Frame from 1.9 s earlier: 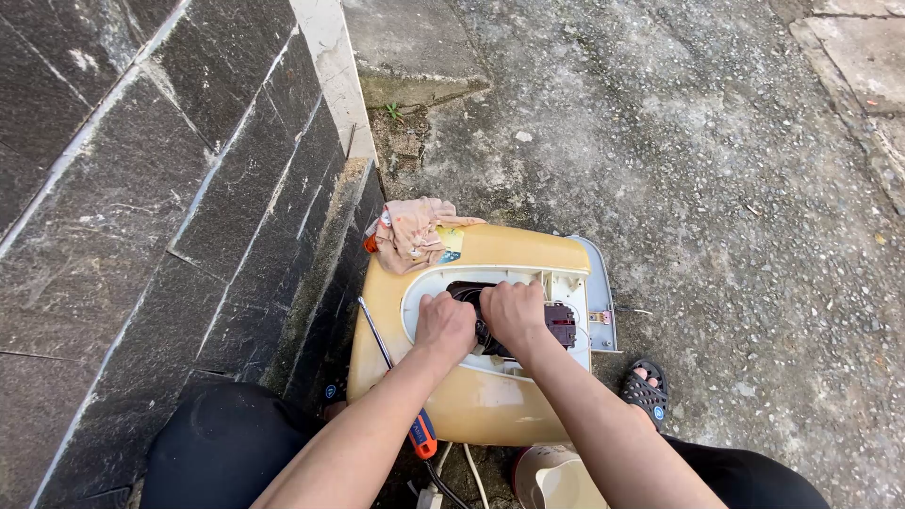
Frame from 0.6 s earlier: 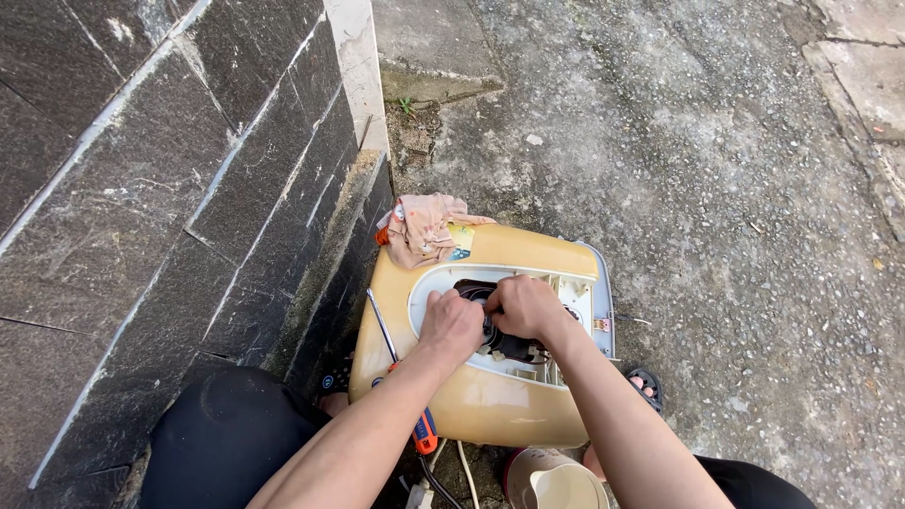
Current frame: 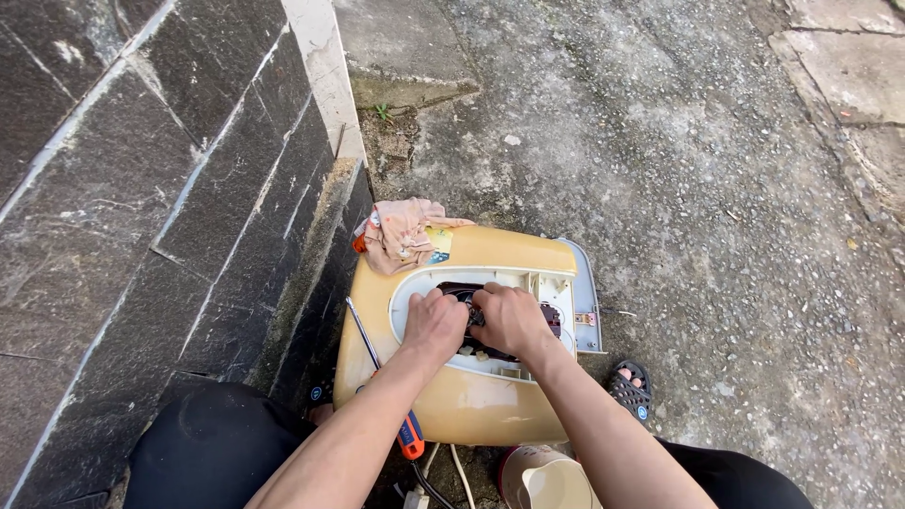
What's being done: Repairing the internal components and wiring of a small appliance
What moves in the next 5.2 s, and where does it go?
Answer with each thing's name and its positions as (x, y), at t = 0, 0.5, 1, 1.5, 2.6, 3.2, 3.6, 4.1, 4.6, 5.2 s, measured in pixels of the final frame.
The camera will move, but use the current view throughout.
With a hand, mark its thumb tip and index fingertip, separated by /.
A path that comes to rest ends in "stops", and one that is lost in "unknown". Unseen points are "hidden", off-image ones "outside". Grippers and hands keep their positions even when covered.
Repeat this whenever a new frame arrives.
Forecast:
left hand: (452, 321)/(454, 323) (464, 315)/(458, 318) (463, 336)/(465, 336) (462, 334)/(456, 333) (457, 317)/(461, 320) (452, 299)/(465, 304) (458, 332)/(469, 326) (463, 333)/(455, 331) (462, 329)/(459, 333) (464, 360)/(466, 349)
right hand: (471, 329)/(481, 310) (474, 321)/(483, 319) (476, 321)/(483, 317) (476, 323)/(482, 318) (481, 333)/(485, 330) stops

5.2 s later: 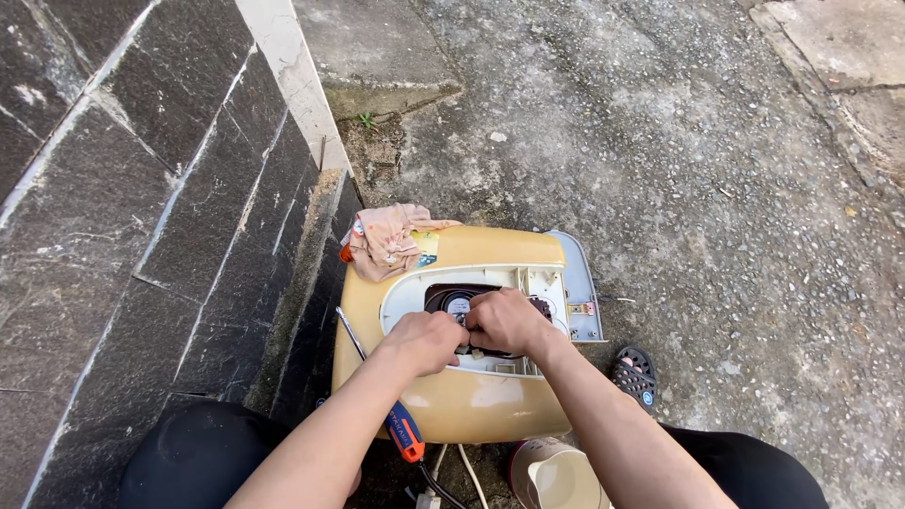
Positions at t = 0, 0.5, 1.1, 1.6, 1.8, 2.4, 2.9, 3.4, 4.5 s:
left hand: (454, 360)/(456, 349) (458, 324)/(448, 329) (441, 321)/(439, 335) (457, 330)/(454, 339) (456, 330)/(457, 337) (455, 326)/(454, 330) (426, 319)/(419, 325) (445, 323)/(441, 323) (444, 324)/(447, 324)

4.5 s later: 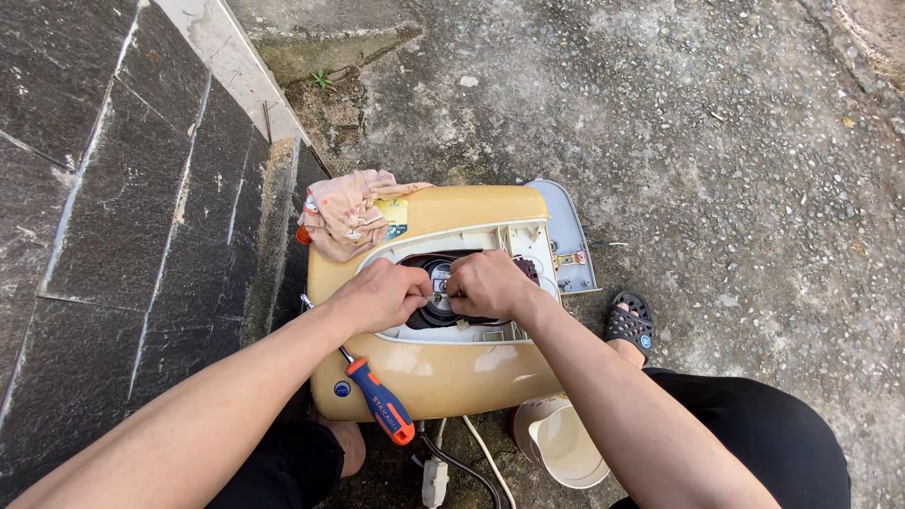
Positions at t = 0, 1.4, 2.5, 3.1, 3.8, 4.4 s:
left hand: (421, 300)/(424, 299) (439, 315)/(442, 305) (442, 318)/(442, 310) (442, 315)/(441, 308) stops

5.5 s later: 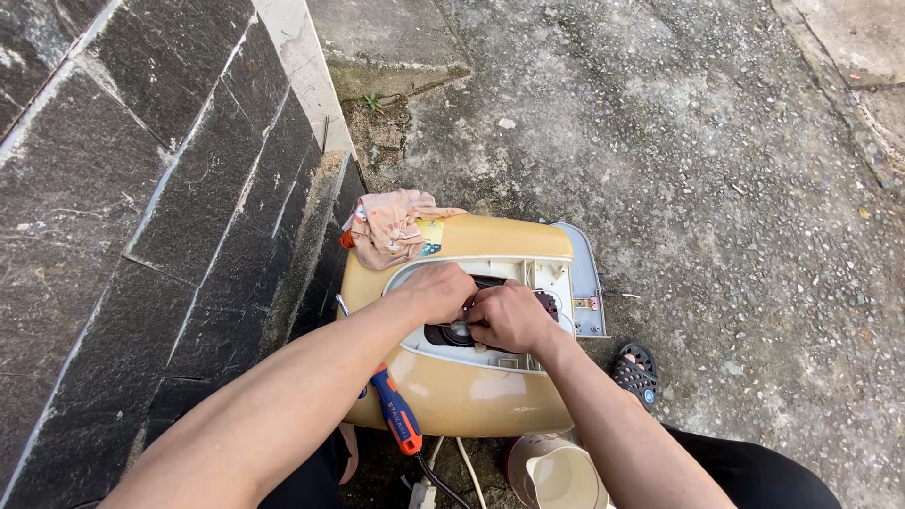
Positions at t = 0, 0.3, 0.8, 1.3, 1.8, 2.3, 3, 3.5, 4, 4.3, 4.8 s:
right hand: (470, 331)/(476, 329) (478, 324)/(477, 319) (469, 360)/(469, 353) (477, 349)/(472, 344) (483, 341)/(477, 329) (473, 337)/(467, 332) (472, 340)/(468, 337) (473, 336)/(469, 339) (474, 338)/(468, 341) (476, 339)/(470, 344) (474, 334)/(471, 335)

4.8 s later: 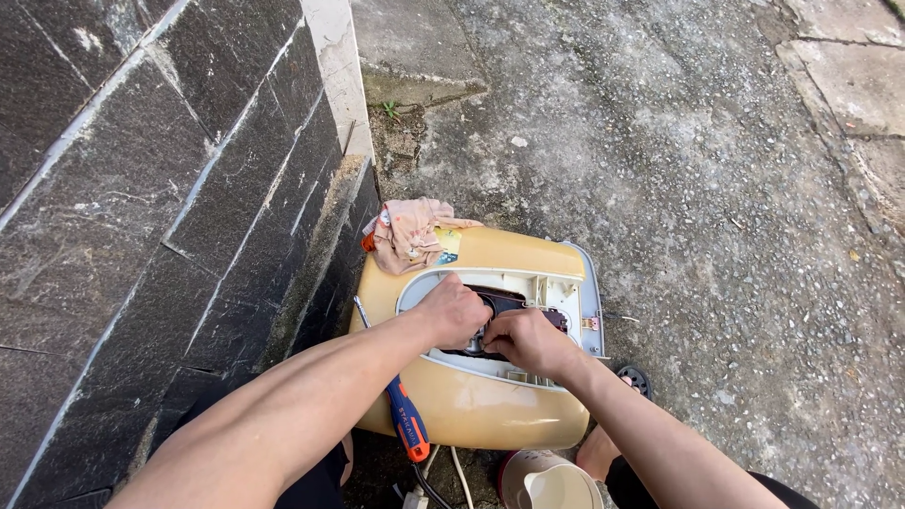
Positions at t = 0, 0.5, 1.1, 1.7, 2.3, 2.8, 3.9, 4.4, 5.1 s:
right hand: (489, 346)/(485, 347) (485, 347)/(485, 348) (500, 347)/(500, 349) (497, 347)/(494, 345) (495, 344)/(493, 341) (494, 340)/(493, 339) (490, 335)/(493, 323) stops

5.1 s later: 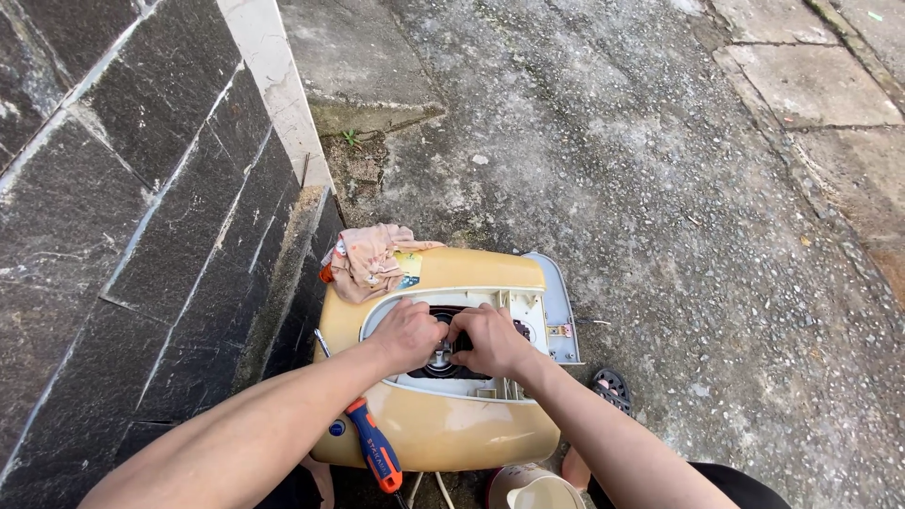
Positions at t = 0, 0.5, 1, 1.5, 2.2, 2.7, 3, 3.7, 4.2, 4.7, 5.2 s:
left hand: (435, 342)/(433, 337) (438, 371)/(422, 347) (428, 351)/(442, 356) (422, 353)/(429, 350) (436, 333)/(437, 335) (439, 348)/(441, 341) (438, 345)/(439, 340) (437, 339)/(438, 338) (445, 349)/(438, 343) (449, 350)/(439, 344) (442, 329)/(436, 324)
right hand: (454, 359)/(458, 341) (452, 362)/(454, 349) (458, 364)/(465, 362) (460, 362)/(463, 364) (462, 361)/(467, 365) (455, 364)/(467, 368) (456, 364)/(466, 365) (454, 355)/(463, 353) (472, 372)/(474, 358) (465, 344)/(470, 333) (458, 326)/(462, 330)

